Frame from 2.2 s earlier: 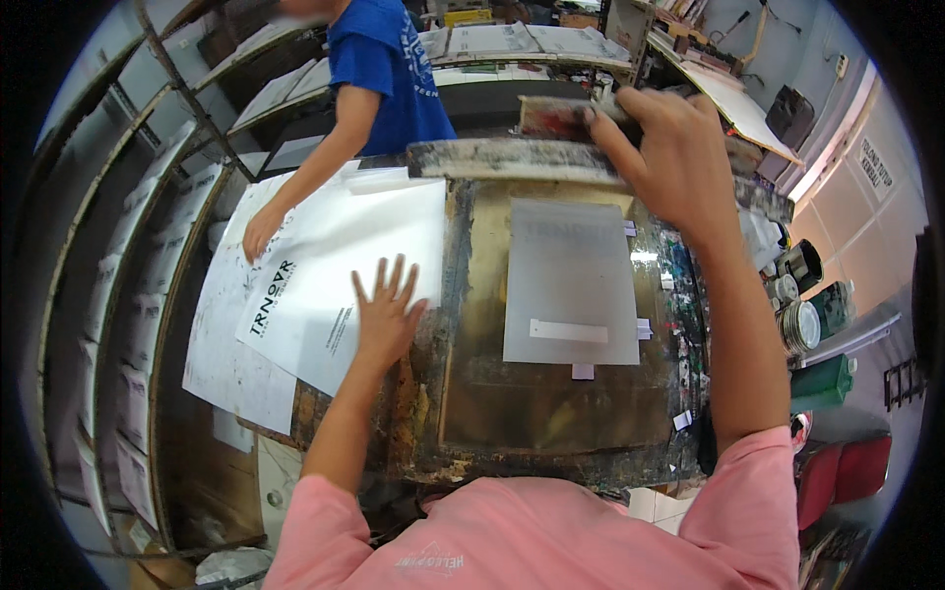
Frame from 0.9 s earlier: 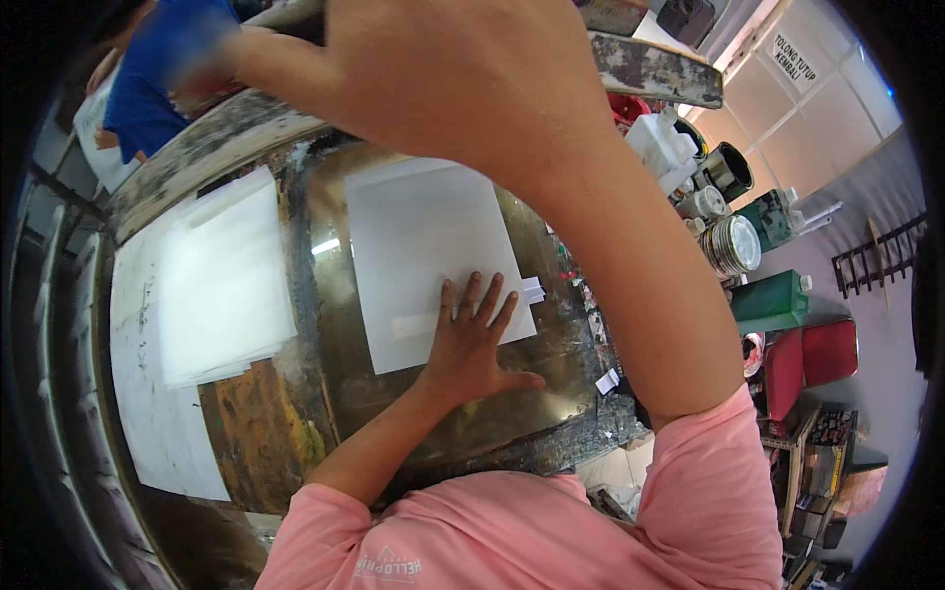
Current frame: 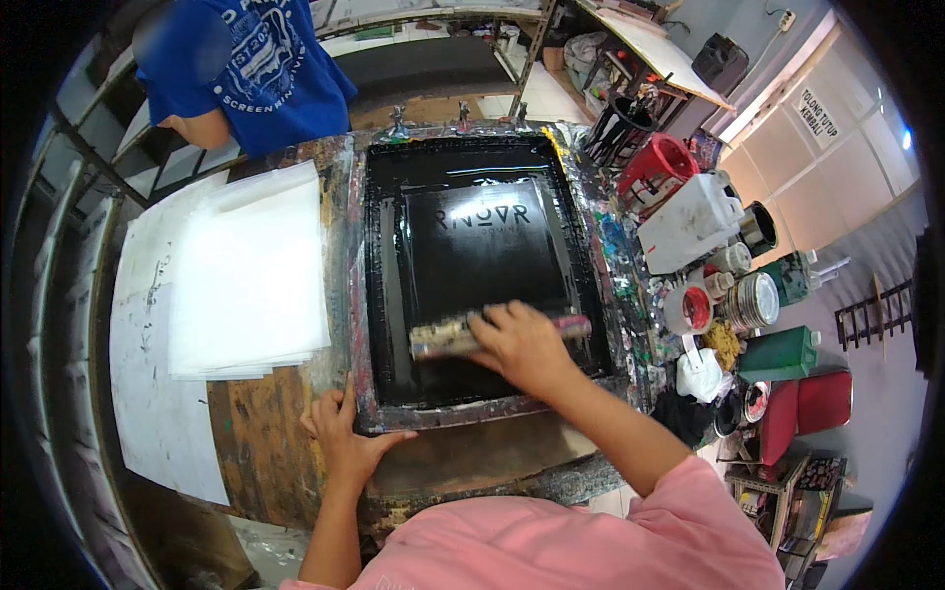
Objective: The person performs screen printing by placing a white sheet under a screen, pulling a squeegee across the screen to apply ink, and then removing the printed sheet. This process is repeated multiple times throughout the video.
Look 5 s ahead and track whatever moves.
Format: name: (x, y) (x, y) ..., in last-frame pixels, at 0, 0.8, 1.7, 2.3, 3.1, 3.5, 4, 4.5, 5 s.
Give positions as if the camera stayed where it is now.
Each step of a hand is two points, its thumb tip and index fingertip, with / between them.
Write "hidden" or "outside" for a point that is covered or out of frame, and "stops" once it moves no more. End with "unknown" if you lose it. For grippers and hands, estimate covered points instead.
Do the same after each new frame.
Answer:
wooden screen printing frame: (480, 277) (479, 273) (468, 90) (441, 165) (437, 152) (434, 124) (472, 255) (479, 276) (479, 273)
wooden squeegee: (499, 333) (503, 302) (537, 28) (529, 89) (526, 88) (542, 153) (556, 225) (512, 390) (475, 177)
white sheet: hidden hidden (491, 281) (295, 305) (206, 379) (206, 379) (206, 379) hidden hidden
white sheet: (248, 273) (248, 273) (248, 273) (317, 279) (441, 290) (481, 297) (520, 380) stops
left hand: (411, 441)/(353, 382) (410, 434)/(341, 373) (399, 193)/(395, 183) (201, 339)/(206, 344) (525, 413)/(507, 328) (571, 426)/(555, 340) (346, 340)/(299, 279) (413, 434)/(355, 383) (415, 449)/(346, 382)
right hand: (477, 356)/(475, 319) (468, 323)/(484, 297) outside/(541, 21) (499, 83)/(549, 71) (453, 87)/(522, 70) (453, 41)/(535, 77) (471, 237)/(514, 143) (485, 407)/(483, 374) (441, 193)/(457, 180)

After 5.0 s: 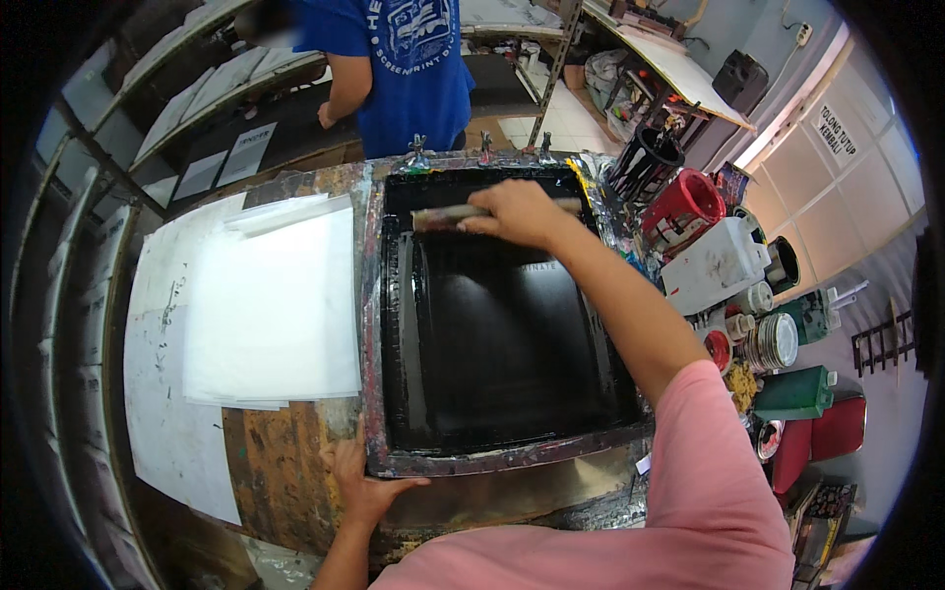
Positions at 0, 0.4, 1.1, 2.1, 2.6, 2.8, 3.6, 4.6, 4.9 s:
wooden screen printing frame: (499, 313) (499, 312) (498, 278) (468, 272) (480, 252) (487, 251) (489, 245) (498, 309) (498, 311)
wooden squeegee: (498, 214) (513, 295) (606, 197) (577, 192) (592, 174) (598, 179) (456, 152) (525, 415) (500, 261)
white sheet: (536, 450) (536, 450) (536, 450) (290, 362) (229, 374) (229, 374) (229, 374) hidden hidden
white sheet: (273, 302) (273, 302) (273, 302) (293, 295) (305, 291) (308, 305) (503, 339) hidden hidden
left hand: (429, 485)/(362, 417) (428, 475)/(360, 411) (360, 257)/(351, 242) (193, 387)/(197, 391) (356, 354)/(340, 321) (347, 343)/(341, 317) (585, 459)/(568, 369) (426, 471)/(370, 417) (428, 483)/(366, 427)
right hand: (462, 230)/(478, 215) (477, 314)/(492, 294) (514, 185)/(578, 170) (525, 188)/(597, 175) (509, 176)/(579, 159) (506, 157)/(569, 129) (530, 121)/(603, 196) (497, 433)/(497, 400) (467, 281)/(476, 256)

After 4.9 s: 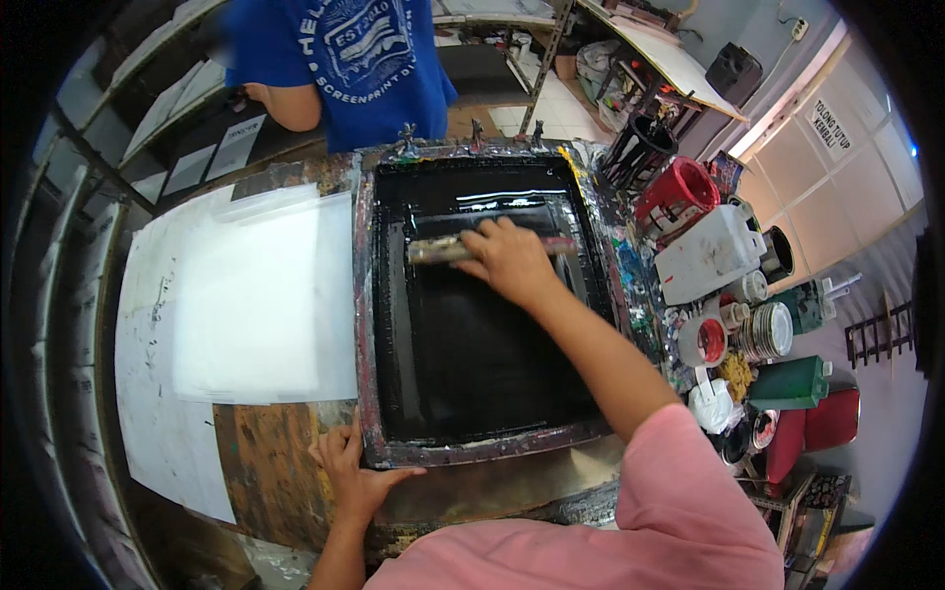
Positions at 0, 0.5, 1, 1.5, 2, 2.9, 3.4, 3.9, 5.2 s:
wooden screen printing frame: (490, 299) (489, 301) (525, 293) (473, 151) (464, 211) (470, 257) (418, 200) (503, 304) (491, 297)
wooden squeegee: (492, 249) (498, 266) (566, 350) (571, 70) (581, 121) (585, 168) (365, 109) (546, 397) (504, 300)
white sheet: hidden hidden (506, 454) (497, 316) (389, 332) (242, 486) (242, 486) (242, 486) hidden
white sheet: (266, 299) (266, 299) (266, 299) (266, 299) (266, 299) (467, 317) (489, 323) (477, 454) hidden
left hand: (422, 475)/(359, 420) (419, 468)/(349, 405) (351, 415)/(275, 351) (407, 214)/(402, 201) (251, 307)/(253, 315) (544, 445)/(526, 357) (573, 458)/(555, 369) (407, 448)/(332, 367) (417, 464)/(348, 404)
right hand: (458, 270)/(467, 244) (463, 284)/(478, 260) (495, 374)/(531, 343) (493, 43)/(566, 56) (498, 82)/(573, 76) (441, 190)/(548, 127) (433, 55)/(585, 130) (494, 416)/(512, 362) (471, 318)/(487, 295)

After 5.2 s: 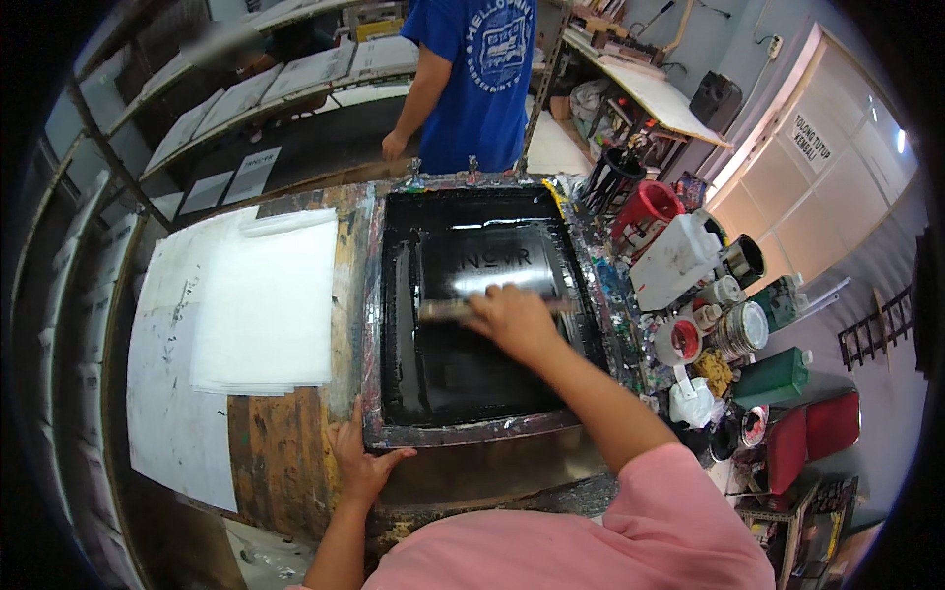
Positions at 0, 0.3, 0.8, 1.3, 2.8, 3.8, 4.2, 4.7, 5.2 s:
wooden screen printing frame: (484, 307) (494, 300) (467, 192) (453, 178) (426, 190) (483, 312) (479, 320) (482, 317) (499, 280)
wooden squeegee: (495, 308) (528, 388) (527, 140) (523, 125) hidden (516, 418) (489, 295) (486, 253) (537, 294)
white sheet: hidden hidden (489, 321) (437, 319) (358, 280) hidden hidden hidden hidden
white sheet: (266, 305) (266, 305) (266, 305) (266, 305) (484, 329) hidden hidden hidden (268, 302)
left hand: (416, 456)/(356, 399) (401, 423)/(336, 368) (408, 247)/(400, 236) (323, 269)/(323, 275) (541, 441)/(526, 358) (413, 451)/(362, 401) (416, 472)/(362, 416) (413, 461)/(352, 404) (334, 367)/(286, 317)
right hand: (467, 324)/(480, 304) (484, 400)/(506, 373) (482, 131)/(529, 140) (481, 112)/(525, 109) (451, 162)/(510, 145) (487, 434)/(493, 406) (466, 312)/(470, 285) (456, 267)/(471, 252) (484, 312)/(522, 282)

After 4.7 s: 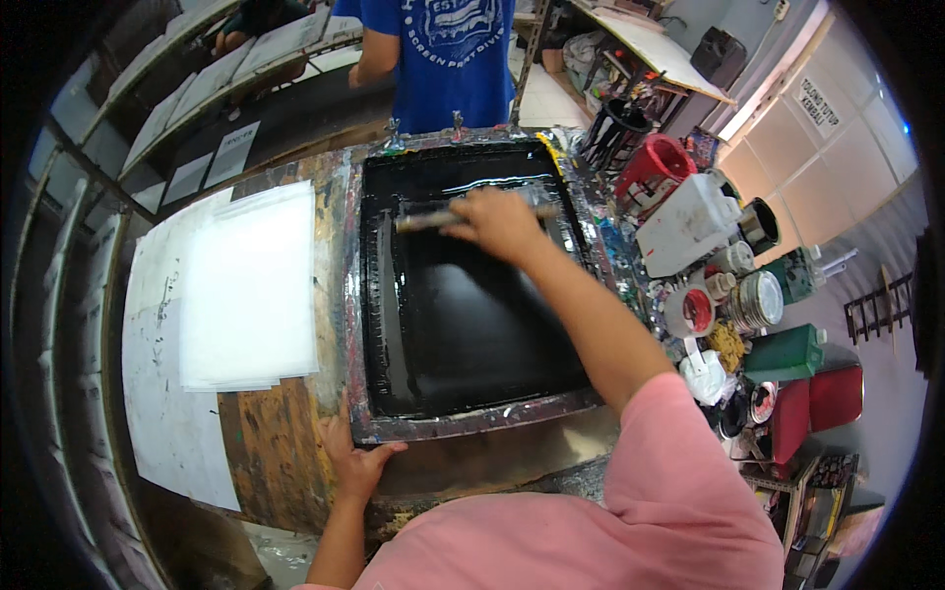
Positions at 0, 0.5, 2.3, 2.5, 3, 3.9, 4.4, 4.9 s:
wooden screen printing frame: (475, 288) (486, 259) (409, 178) (351, 160) (455, 280) (480, 288) (470, 277) (449, 200)
wooden squeegee: (477, 217) (533, 277) (496, 101) (511, 156) (536, 260) (474, 187) (509, 334) (508, 126)
white sheet: (248, 291) (248, 291) (446, 304) (482, 323) (512, 403) stops
left hand: (410, 447)/(342, 391) (306, 369)/(253, 315) (531, 428)/(521, 338) (567, 437)/(551, 346) (378, 388)/(306, 309) (418, 458)/(348, 399) (420, 436)/(349, 380) (355, 232)/(340, 215)
right hand: (444, 234)/(460, 217) (468, 303)/(514, 262) (452, 117)/(502, 87) (456, 115)/(512, 94) (438, 277)/(491, 209) (441, 203)/(460, 188) (480, 350)/(494, 325) (441, 126)/(498, 108)

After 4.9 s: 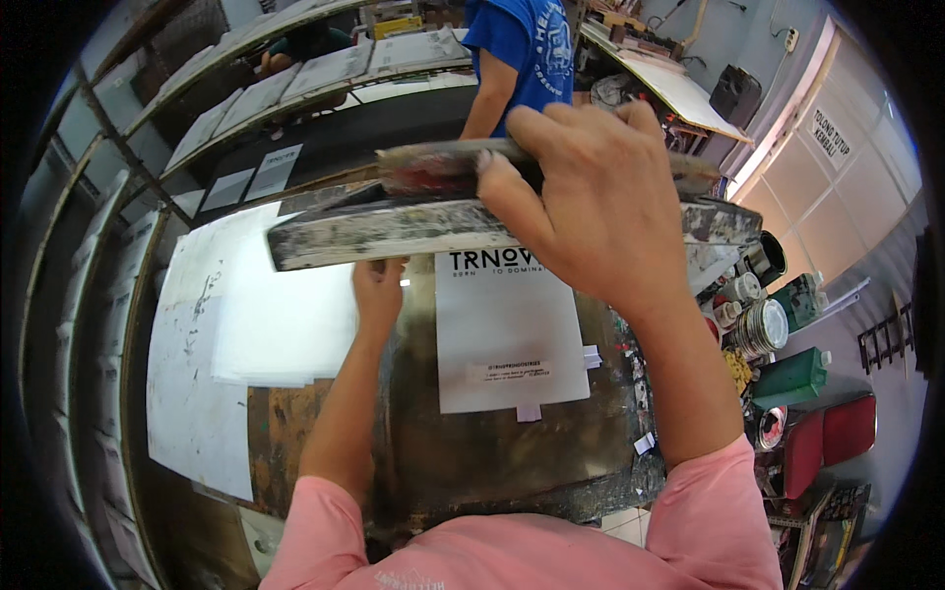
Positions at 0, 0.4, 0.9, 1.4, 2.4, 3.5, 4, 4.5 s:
wooden screen printing frame: (495, 218) (470, 159) (455, 214) (480, 221) (505, 293) (500, 306) (506, 277) (487, 188)
wooden squeegee: (539, 167) (525, 108) (515, 161) (533, 168) (542, 364) (507, 242) (559, 317) (542, 134)
white sheet: (509, 324) (512, 291) (320, 343) (254, 365) (254, 365) hidden hidden hidden
white sheet: (283, 317) (283, 317) (340, 314) (413, 310) (505, 427) (505, 427) (505, 427) (510, 324)
left hand: (398, 252)/(385, 236) (421, 226)/(418, 222) (230, 353)/(225, 355) (488, 425)/(470, 344) (421, 418)/(361, 352) (436, 455)/(374, 394) (382, 379)/(318, 327) (437, 240)/(431, 225)
right hand: (492, 164)/(532, 153) (486, 120)/(529, 110) (499, 159)/(541, 141) (478, 159)/(528, 133) (506, 380)/(523, 339) (478, 255)/(494, 241) (513, 336)/(542, 299) (511, 137)/(557, 129)

